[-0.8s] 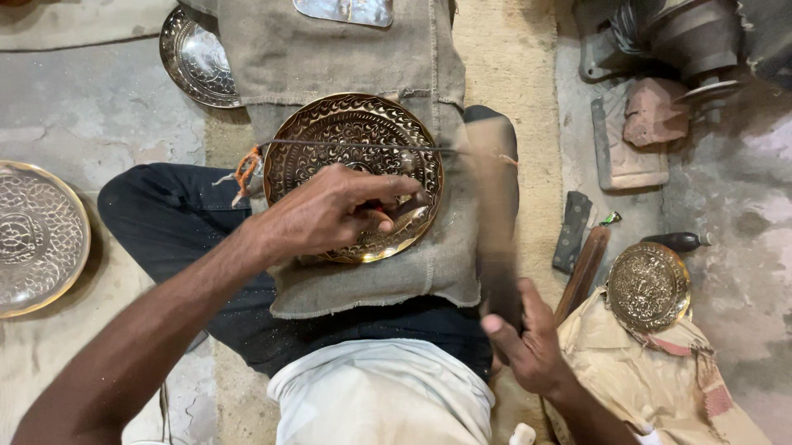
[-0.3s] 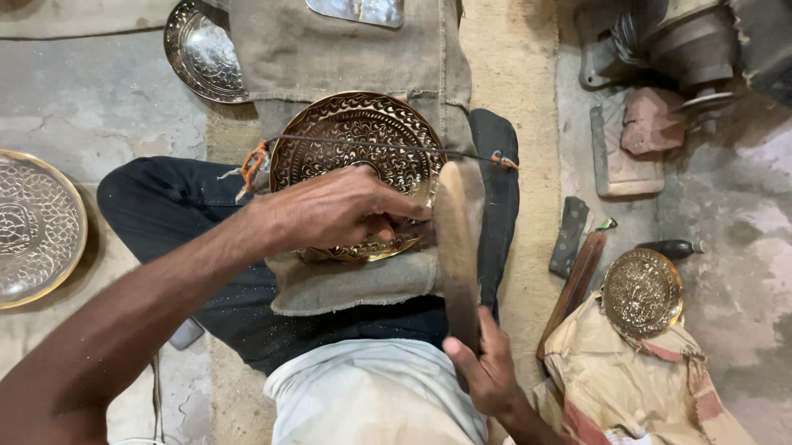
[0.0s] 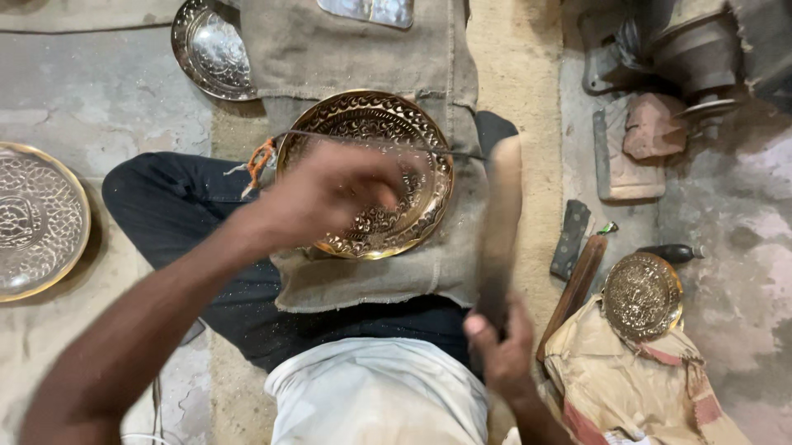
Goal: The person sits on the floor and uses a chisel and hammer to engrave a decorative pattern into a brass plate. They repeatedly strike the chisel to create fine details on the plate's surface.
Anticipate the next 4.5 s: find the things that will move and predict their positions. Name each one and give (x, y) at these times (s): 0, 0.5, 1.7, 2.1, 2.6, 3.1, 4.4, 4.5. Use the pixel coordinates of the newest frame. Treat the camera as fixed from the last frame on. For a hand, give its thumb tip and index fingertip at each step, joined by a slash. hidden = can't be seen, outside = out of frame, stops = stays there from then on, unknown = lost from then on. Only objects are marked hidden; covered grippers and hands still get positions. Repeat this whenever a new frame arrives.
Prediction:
dark metal chisel: (386, 177) (251, 192) (360, 183) (366, 187) (180, 148) (174, 148) (171, 143) (168, 146)
long wooden striking stick: (497, 241) (540, 112) (461, 126) (401, 134) (501, 247) (556, 215) (539, 177) (547, 166)
left hand: (392, 196)/(411, 187) (273, 212)/(251, 169) (366, 212)/(365, 177) (363, 213)/(360, 171) (231, 167)/(185, 129) (217, 170)/(177, 122) stops
right hand: (474, 320)/(483, 298) (496, 188)/(512, 143) (495, 220)/(520, 160) (474, 226)/(483, 158) (550, 283)/(534, 237) (608, 272)/(580, 225) (636, 173)/(569, 151) (620, 172)/(560, 153)

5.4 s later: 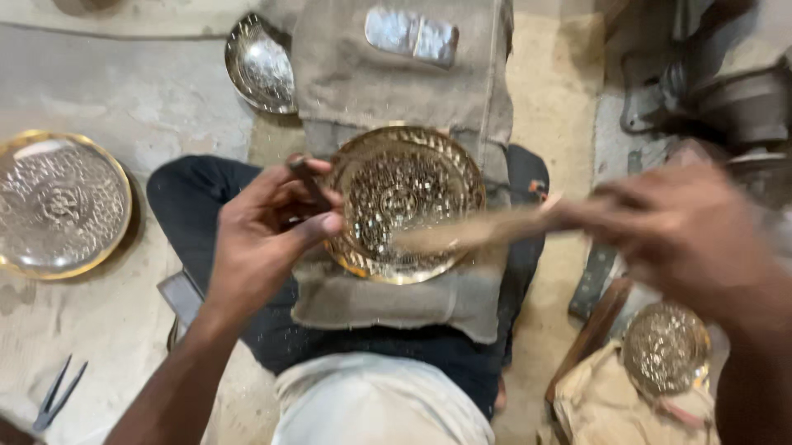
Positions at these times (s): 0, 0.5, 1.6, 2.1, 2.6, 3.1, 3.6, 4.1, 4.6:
dark metal chisel: (313, 185) (378, 211) (386, 205) (388, 205) (391, 205) (393, 205) (392, 209) (396, 204) (399, 202)
long wooden striking stick: (520, 224) (553, 196) (509, 133) (546, 121) (529, 125) (507, 130) (431, 181) (451, 158) (476, 143)
left hand: (336, 222)/(326, 170) (385, 237)/(390, 206) (375, 227)/(388, 188) (383, 225)/(394, 189) (385, 225)/(395, 184) (377, 223)/(395, 182) (391, 221)/(394, 204) (384, 218)/(406, 186) (375, 224)/(404, 187)
right hand: (585, 236)/(552, 215) (616, 235)/(593, 197) (515, 218)/(541, 147) (532, 204)/(580, 136) (529, 208)/(573, 141) (523, 225)/(557, 160) (492, 265)/(490, 205) (512, 252)/(523, 196) (521, 244)/(545, 180)

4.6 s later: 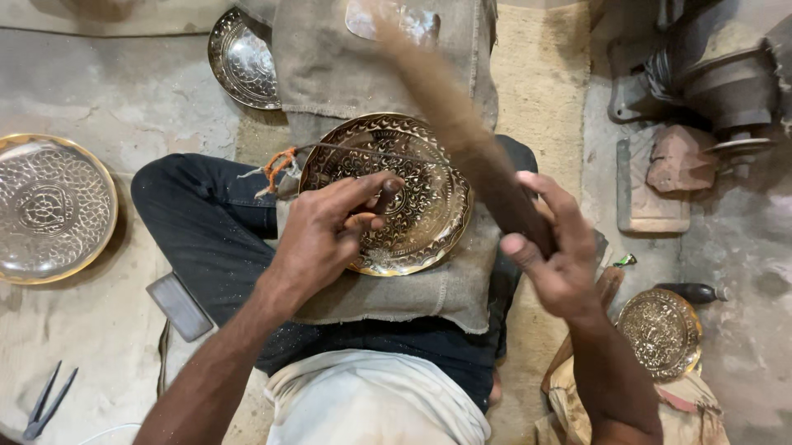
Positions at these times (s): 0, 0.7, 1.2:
dark metal chisel: (386, 195) (370, 188) (367, 188)
long wooden striking stick: (460, 133) (401, 103) (385, 100)
left hand: (363, 218)/(391, 179) (364, 208)/(375, 167) (358, 212)/(366, 171)
right hand: (508, 233)/(530, 169) (489, 217)/(512, 145) (483, 210)/(489, 133)

